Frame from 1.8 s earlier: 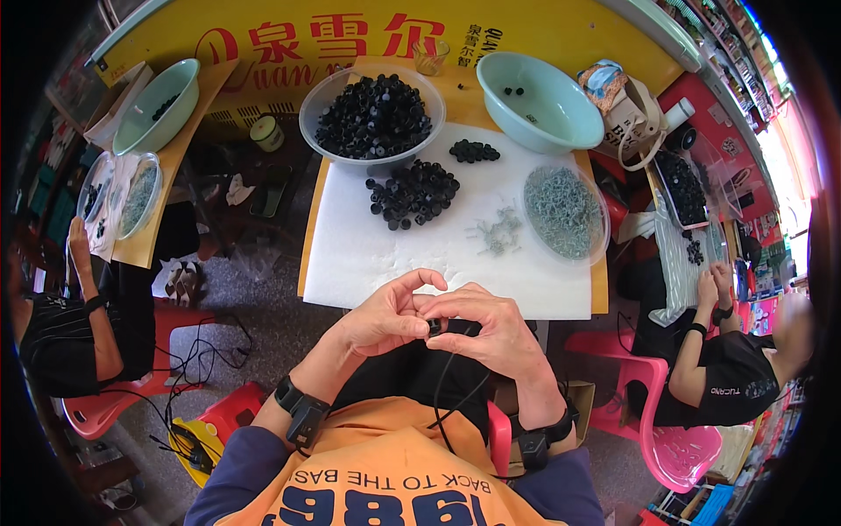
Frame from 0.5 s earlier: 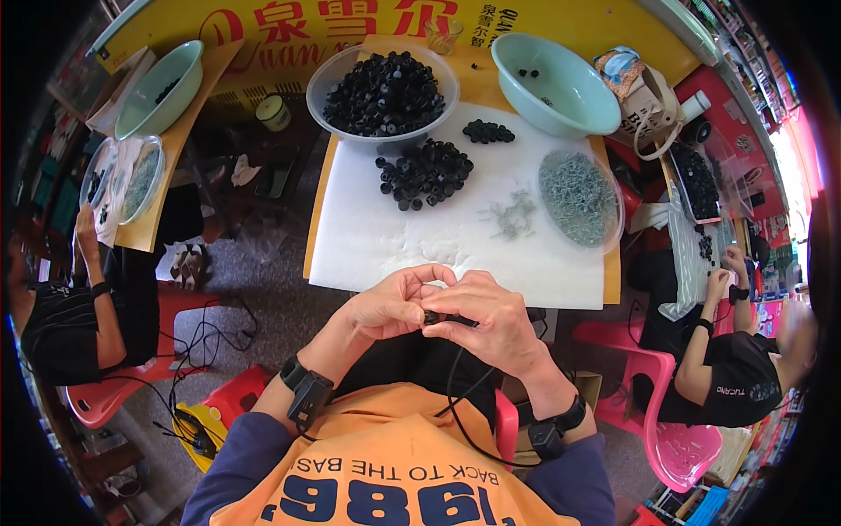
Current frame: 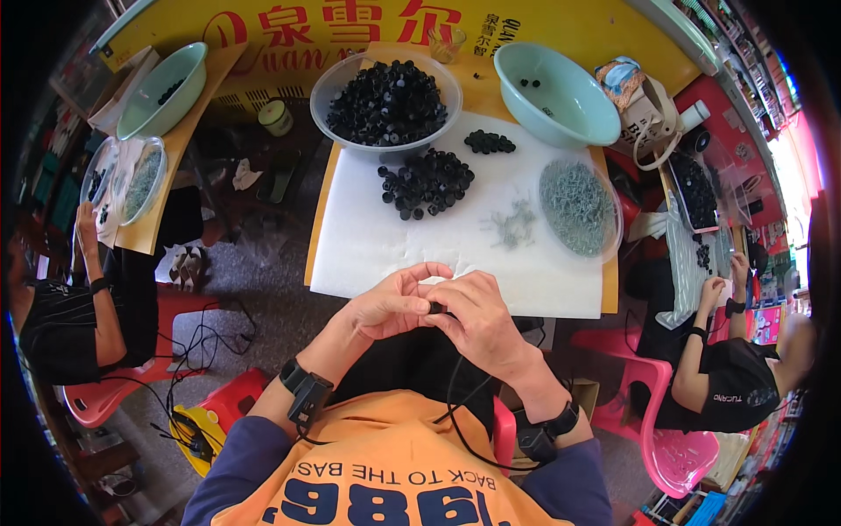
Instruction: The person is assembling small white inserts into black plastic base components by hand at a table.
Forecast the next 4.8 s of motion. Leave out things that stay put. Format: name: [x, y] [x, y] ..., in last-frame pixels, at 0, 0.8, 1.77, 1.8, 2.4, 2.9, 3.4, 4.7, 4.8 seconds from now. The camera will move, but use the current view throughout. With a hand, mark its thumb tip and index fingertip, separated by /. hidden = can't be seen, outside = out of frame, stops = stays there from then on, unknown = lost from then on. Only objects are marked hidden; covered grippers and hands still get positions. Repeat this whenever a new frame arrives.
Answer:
black plastic cap assembly: [435, 308] [626, 167] hidden hidden hidden hidden hidden hidden hidden
small black plastic disc: hidden hidden hidden hidden [538, 257] [513, 268] [487, 277] [473, 276] [471, 276]
left hand: [426, 304]/[447, 273] [381, 224]/[400, 216] [400, 230]/[415, 223] [401, 232]/[415, 226] [476, 226]/[477, 221] [470, 222]/[472, 213] [476, 270]/[488, 260] [349, 189]/[353, 181] [352, 192]/[355, 180]
right hand: [431, 316]/[431, 297] [621, 170]/[626, 159] [488, 160]/[491, 151] [490, 161]/[492, 152] [547, 258]/[543, 246] [521, 264]/[510, 256] [498, 264]/[481, 265] [479, 275]/[473, 265] [478, 276]/[470, 265]

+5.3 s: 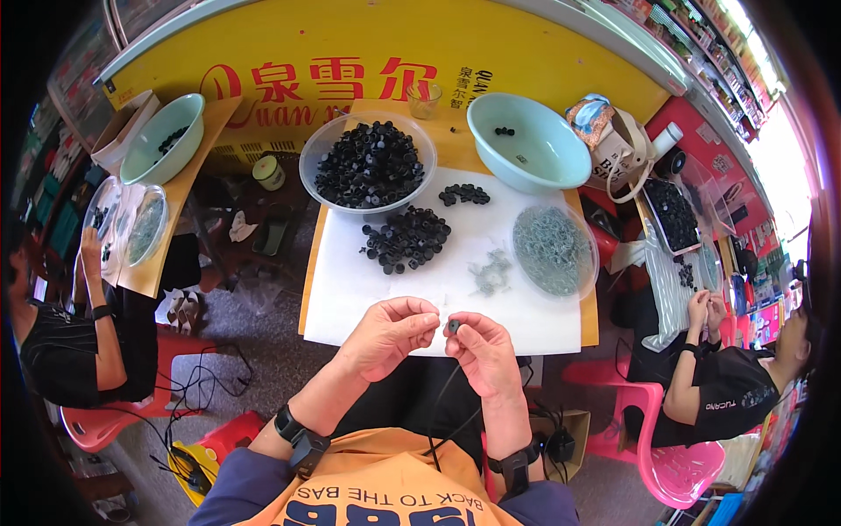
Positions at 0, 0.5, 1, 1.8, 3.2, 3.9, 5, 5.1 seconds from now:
left hand: [426, 313]/[431, 313] [427, 312]/[433, 308] [435, 330]/[439, 314] [439, 328]/[442, 312] [442, 327]/[447, 312] [441, 324]/[446, 310] [441, 316]/[447, 324] [433, 309]/[440, 312]

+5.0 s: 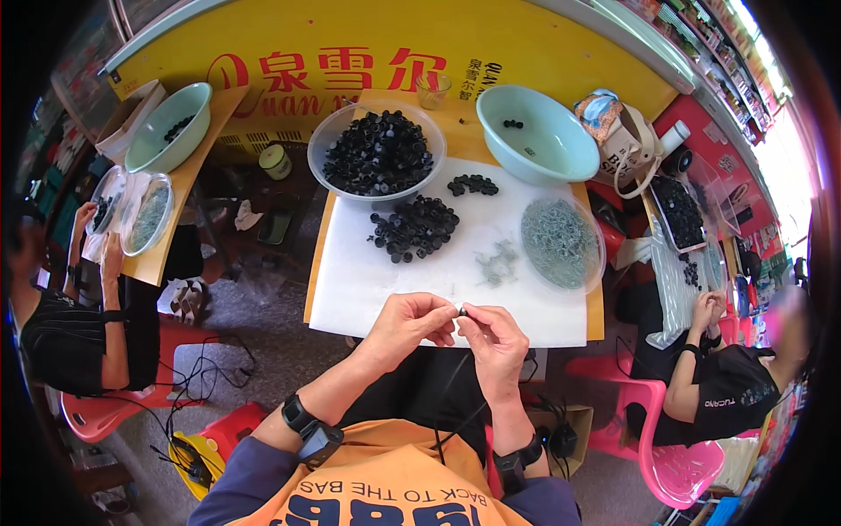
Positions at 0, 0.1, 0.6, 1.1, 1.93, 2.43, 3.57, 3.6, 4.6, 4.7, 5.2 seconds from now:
small black plastic disc: [463, 312] [466, 310] [477, 307] [485, 302] [468, 310] [464, 318] [454, 327] [453, 327] [450, 339] [450, 342] hidden
black plastic base cap: hidden hidden hidden hidden [415, 285] [440, 316] [440, 320] [441, 322] [442, 338] [442, 343] [442, 348]
left hand: [449, 305]/[454, 314] [441, 298]/[448, 301] [367, 244]/[366, 236] [358, 225]/[357, 219] [419, 290]/[419, 279] [427, 310]/[441, 300] [424, 316]/[440, 305] [425, 317]/[440, 306] [433, 331]/[448, 302] [434, 336]/[449, 303] [434, 342]/[453, 307]
right hand: [460, 320]/[465, 303] [461, 319]/[467, 302] [473, 315]/[477, 299] [483, 306]/[486, 292] [468, 316]/[475, 301] [463, 325]/[469, 310] [451, 332]/[458, 316] [450, 332]/[458, 316] [437, 353]/[441, 323] [437, 358]/[439, 329] [434, 362]/[440, 335]

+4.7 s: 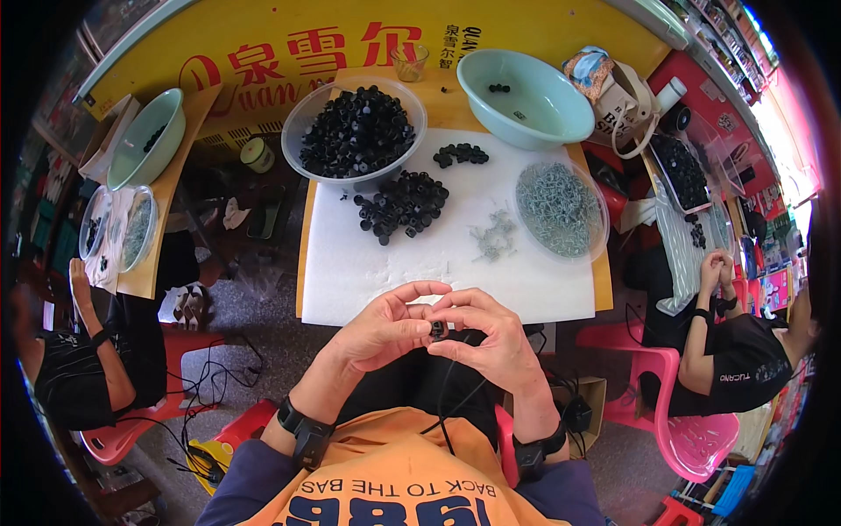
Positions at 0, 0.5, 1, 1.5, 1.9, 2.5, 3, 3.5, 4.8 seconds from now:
black plastic base cap: [438, 329] [439, 334] [436, 336] [444, 348] [451, 355] [478, 329] [527, 263] [555, 185] [443, 268]
left hand: [428, 322]/[443, 284] [428, 329]/[448, 288] [424, 327]/[450, 288] [429, 330]/[455, 292] [440, 332]/[464, 290] [432, 289]/[451, 273] [345, 241]/[351, 236] [340, 243]/[344, 240] [454, 285]/[455, 257]
right hand: [433, 346]/[433, 315] [431, 350]/[434, 321] [428, 350]/[429, 315] [432, 353]/[434, 321] [436, 349]/[444, 321] [458, 332]/[468, 309] [523, 275]/[519, 258] [566, 197]/[550, 185] [475, 264]/[445, 267]

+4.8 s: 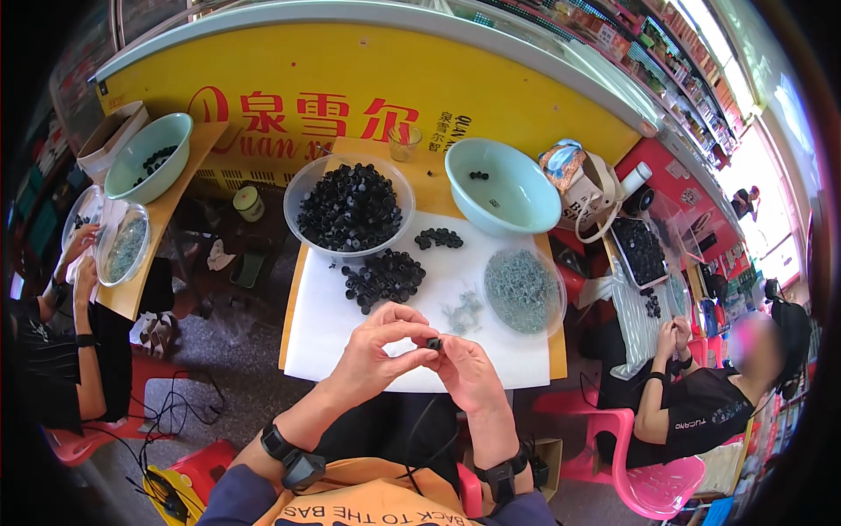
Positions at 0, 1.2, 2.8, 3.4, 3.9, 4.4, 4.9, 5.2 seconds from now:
black plastic base cap: [434, 343] [482, 196] stops
small black plastic disc: hidden hidden [485, 367] [461, 367] [453, 372] [456, 365] [444, 363] [437, 359]
small pale insert: hidden hidden hidden [453, 370] [448, 372] [451, 363] [440, 363] [433, 359]
left hand: [430, 354]/[433, 332] [355, 324]/[363, 320] [414, 342]/[408, 338] [447, 368]/[448, 365] [443, 370]/[443, 369] [447, 360]/[447, 362] [435, 360]/[438, 361] [426, 356]/[429, 357]
right hand: [448, 338]/[422, 338] [460, 235]/[457, 231] [493, 368]/[491, 357] [469, 368]/[461, 356] [458, 374]/[453, 360] [453, 371]/[456, 355] [442, 370]/[445, 355] [444, 369]/[449, 352]

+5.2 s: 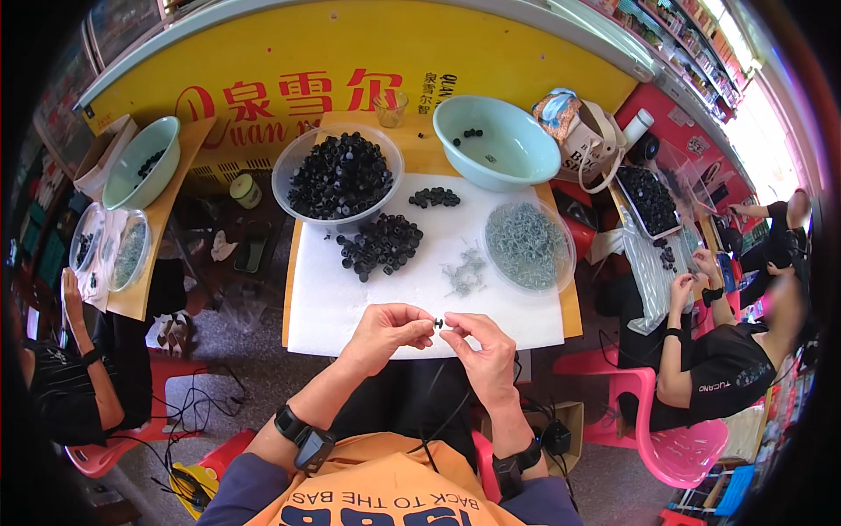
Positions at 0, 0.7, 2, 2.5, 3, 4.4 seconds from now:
small black plastic disc: [439, 322] [437, 330] [428, 320] [413, 336] [406, 341] hidden
black plastic base cap: hidden hidden [377, 305] [392, 334] [396, 338] [396, 363]
left hand: [427, 319]/[431, 320] [424, 326]/[429, 330] [365, 300]/[372, 294] [378, 331]/[390, 320] [380, 331]/[392, 325] [385, 359]/[407, 321]
right hand: [446, 331]/[450, 313] [440, 334]/[445, 323] [428, 327]/[432, 310] [414, 343]/[417, 326] [408, 348]/[409, 329] [394, 377]/[392, 347]

